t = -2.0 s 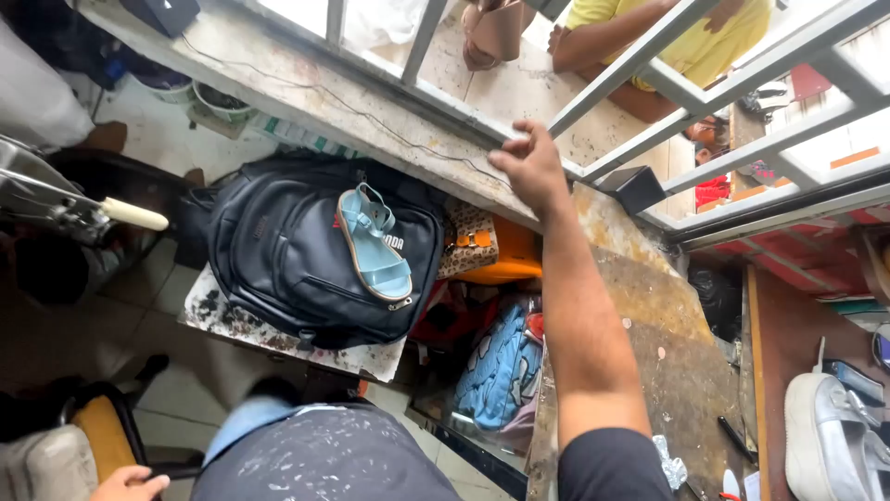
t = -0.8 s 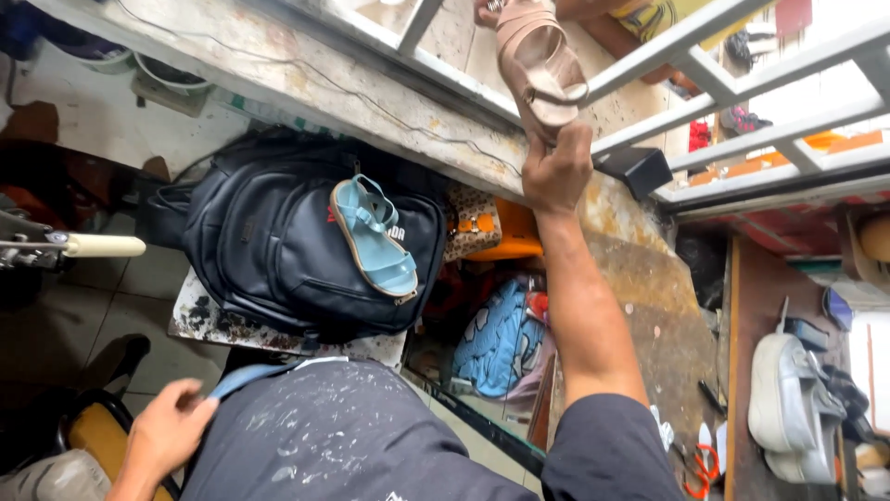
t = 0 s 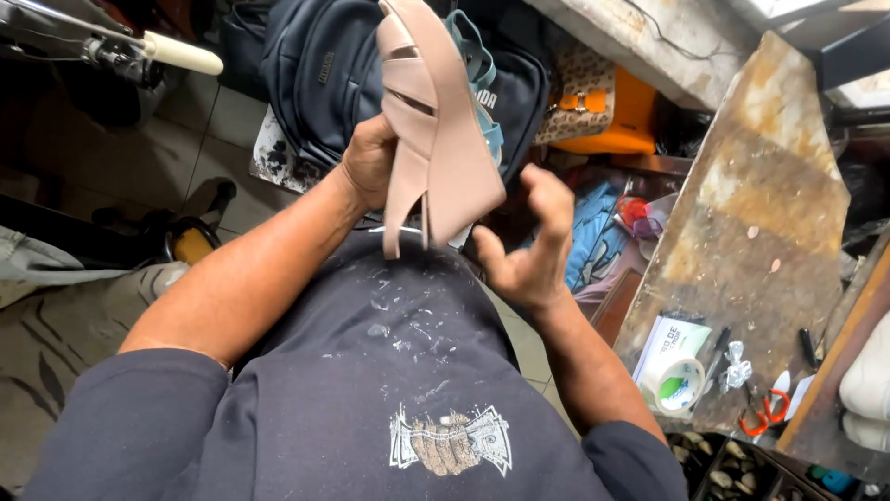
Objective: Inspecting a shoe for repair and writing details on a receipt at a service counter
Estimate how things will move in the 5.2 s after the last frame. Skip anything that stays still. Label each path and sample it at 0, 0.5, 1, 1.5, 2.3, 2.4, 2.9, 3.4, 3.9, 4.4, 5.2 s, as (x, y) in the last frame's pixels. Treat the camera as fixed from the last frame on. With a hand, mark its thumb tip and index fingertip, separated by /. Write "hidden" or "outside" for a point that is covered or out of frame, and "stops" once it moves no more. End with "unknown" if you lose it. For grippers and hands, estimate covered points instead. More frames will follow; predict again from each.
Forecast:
pink wedge sandal: (434, 128) (455, 140) (455, 146) (442, 154) (427, 191) (428, 193) (448, 178) (455, 140) (455, 171) (454, 190) (439, 185)
left hand: (428, 121)/(438, 99) (391, 126)/(393, 128) (444, 229)/(423, 226) (428, 229)/(400, 231) (434, 235)/(434, 236) (432, 237)/(424, 243) (447, 191)/(432, 193) (427, 150)/(380, 84) (463, 121)/(411, 127) (466, 141)/(416, 153) (438, 106)/(395, 138)
right hand: (480, 229)/(533, 192) (479, 184)/(477, 171) (482, 183)/(478, 179) (469, 189)/(460, 189) (468, 233)/(457, 222) (475, 236)/(461, 223) (484, 201)/(452, 202) (471, 185)/(461, 174) (472, 208)/(459, 182) (484, 225)/(454, 201) (453, 225)/(450, 190)

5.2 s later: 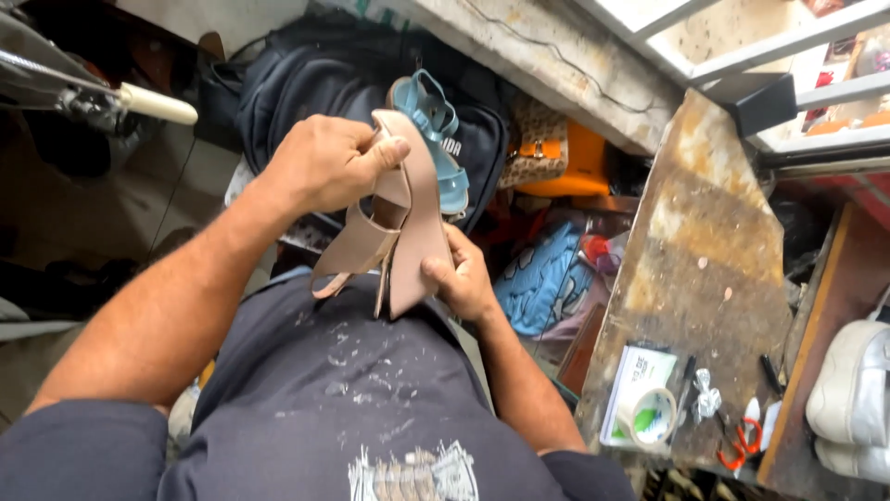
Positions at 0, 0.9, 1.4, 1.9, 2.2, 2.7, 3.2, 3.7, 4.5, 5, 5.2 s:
pink wedge sandal: (406, 216) (420, 243) (420, 196) (429, 196) (437, 195) (443, 185) (432, 183) (479, 112) outside stops
left hand: (405, 143)/(364, 174) (419, 162)/(397, 191) (428, 100)/(395, 146) (447, 125)/(424, 150) (441, 123)/(427, 154) (425, 91)/(413, 120) (413, 81)/(421, 102) (450, 167)/(407, 91) outside (351, 207)/(337, 163) (296, 246)/(272, 216)
right hand: (421, 256)/(418, 224) (453, 270)/(440, 279) (443, 235)/(429, 212) (452, 223)/(437, 217) (465, 226)/(440, 221) (480, 225)/(445, 205) (454, 219)/(428, 206) (460, 150)/(457, 136) (485, 149)/(502, 127) outside outside

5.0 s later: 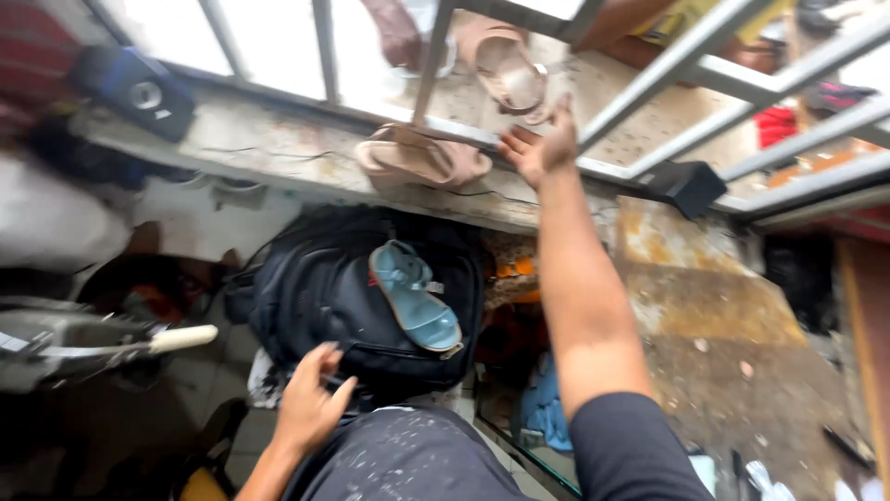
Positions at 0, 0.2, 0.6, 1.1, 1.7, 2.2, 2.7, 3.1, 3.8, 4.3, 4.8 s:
pink wedge sandal: (501, 67) (503, 61) (524, 51) (500, 58) (488, 265) (407, 370) (400, 398) (398, 380) (405, 377) (411, 368) (435, 342)
left hand: (351, 381)/(334, 346) (311, 427)/(289, 403) (329, 422)/(320, 403) (336, 449)/(330, 436) (410, 343)/(404, 331) (416, 365)/(413, 390) (418, 384)/(418, 406) (413, 378)/(408, 398) (420, 383)/(399, 414) (420, 359)/(404, 388) (435, 395)/(474, 337)
right hand: (567, 97)/(540, 110) (540, 95)/(512, 93) (573, 65)/(535, 60) (541, 84)/(524, 74) (498, 326)/(517, 321) (478, 392)/(479, 361) (448, 385)/(431, 374) (446, 371)/(433, 364) (441, 350)/(419, 358) (446, 338)/(422, 347) (463, 313)/(448, 314)

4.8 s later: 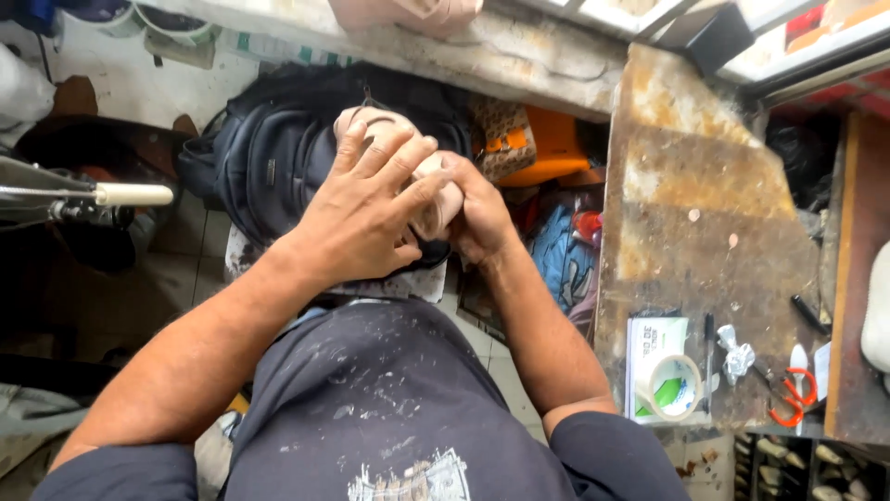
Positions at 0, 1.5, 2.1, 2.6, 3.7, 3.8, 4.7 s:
pink wedge sandal: (406, 164) (399, 266) (423, 244) (417, 255) (425, 266) (424, 265) (406, 268)
left hand: (410, 241)/(452, 171) (395, 275)/(373, 244) (409, 212)/(397, 185) (378, 235)/(368, 225) (418, 273)/(402, 265) (411, 277)/(395, 273) (418, 230)/(390, 271)
right hand: (442, 162)/(425, 164) (403, 270)/(420, 225) (428, 185)/(416, 162) (449, 198)/(443, 189) (479, 223)/(472, 213) (478, 223)/(471, 212) (465, 278)/(460, 223)

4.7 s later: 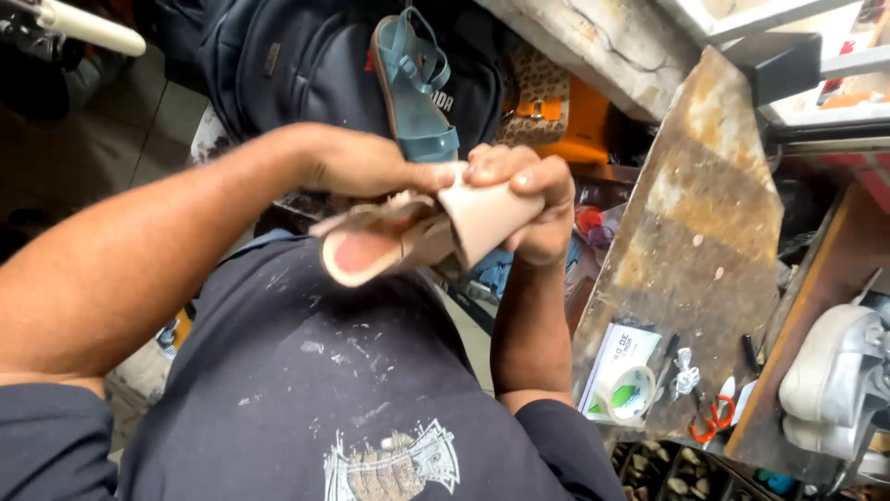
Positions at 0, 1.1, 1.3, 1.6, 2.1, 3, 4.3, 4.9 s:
pink wedge sandal: (438, 223) (439, 210) (423, 188) (425, 125) (433, 116) (392, 111) (459, 90) (452, 95)
left hand: (461, 184)/(409, 218) (405, 226)/(372, 228) (388, 172)/(368, 185) (402, 136)/(400, 143) (394, 143)/(405, 122) (376, 128)/(368, 130) (461, 97)/(454, 83) (440, 119)/(431, 96)
right hand: (507, 253)/(521, 191) (508, 210)/(499, 190) (498, 175)/(469, 167) (482, 166)/(508, 134) (430, 151)/(433, 146) (384, 179)/(359, 141) (488, 80)/(452, 61) (459, 114)/(433, 62)

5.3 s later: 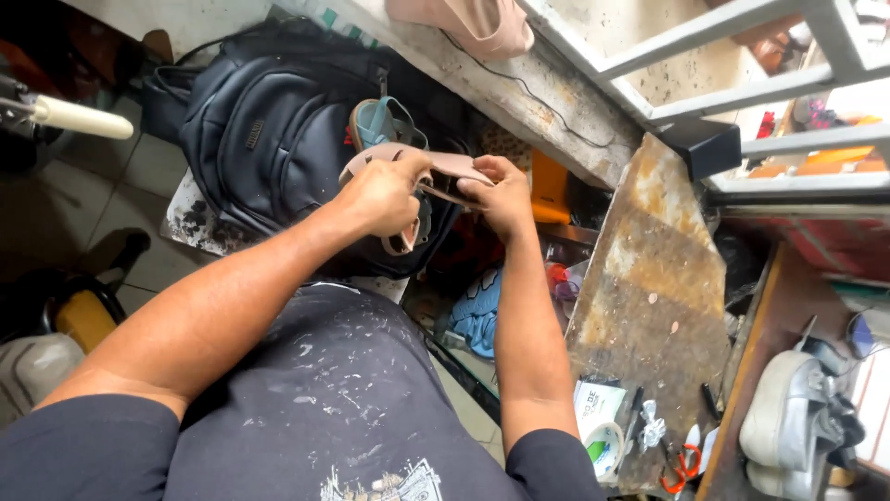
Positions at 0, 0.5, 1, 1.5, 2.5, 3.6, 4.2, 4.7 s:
pink wedge sandal: (417, 178) (432, 191) (402, 192) (398, 218) (396, 255) (411, 217) (385, 277) (380, 268)
left hand: (404, 200)/(432, 171) (422, 213)/(428, 194) (403, 284)/(384, 215) (425, 225)/(358, 209) (425, 227)/(397, 233) (435, 266)/(413, 148) (386, 327)/(427, 222) (383, 291)/(398, 257)
right hand: (461, 184)/(475, 163) (469, 199)/(481, 188) (400, 253)/(438, 196) (396, 286)/(445, 222) (398, 316)/(415, 230) (407, 222)/(444, 218) (393, 277)/(403, 300) (418, 274)/(436, 290)

